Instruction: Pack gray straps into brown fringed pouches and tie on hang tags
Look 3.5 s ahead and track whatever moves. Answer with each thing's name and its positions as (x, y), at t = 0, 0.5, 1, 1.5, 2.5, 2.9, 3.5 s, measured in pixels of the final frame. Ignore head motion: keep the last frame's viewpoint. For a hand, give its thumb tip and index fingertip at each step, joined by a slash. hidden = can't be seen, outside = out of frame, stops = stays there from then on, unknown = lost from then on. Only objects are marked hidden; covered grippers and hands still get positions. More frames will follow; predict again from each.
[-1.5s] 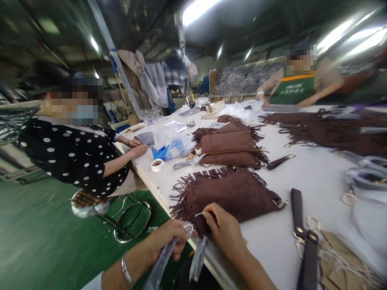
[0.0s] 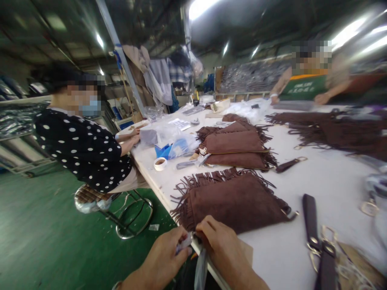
gray strap in clear plastic wrap: (199, 264) (196, 266) (194, 264) (197, 261) (194, 283) (191, 288) (186, 271)
brown paper hang tag with string: (246, 252) (246, 252) (246, 252) (229, 256) (196, 264) (199, 259) hidden
left hand: (186, 249)/(187, 248) (194, 255)/(196, 244) (192, 238)/(193, 239) (185, 220)/(187, 227) (194, 227)/(194, 234) (192, 227)/(191, 234) (179, 243)/(190, 229)
right hand: (202, 235)/(199, 237) (198, 237)/(191, 239) (200, 234)/(194, 241) (206, 228)/(197, 231) (206, 224)/(201, 228) (200, 265)/(194, 252) (197, 244)/(190, 240)

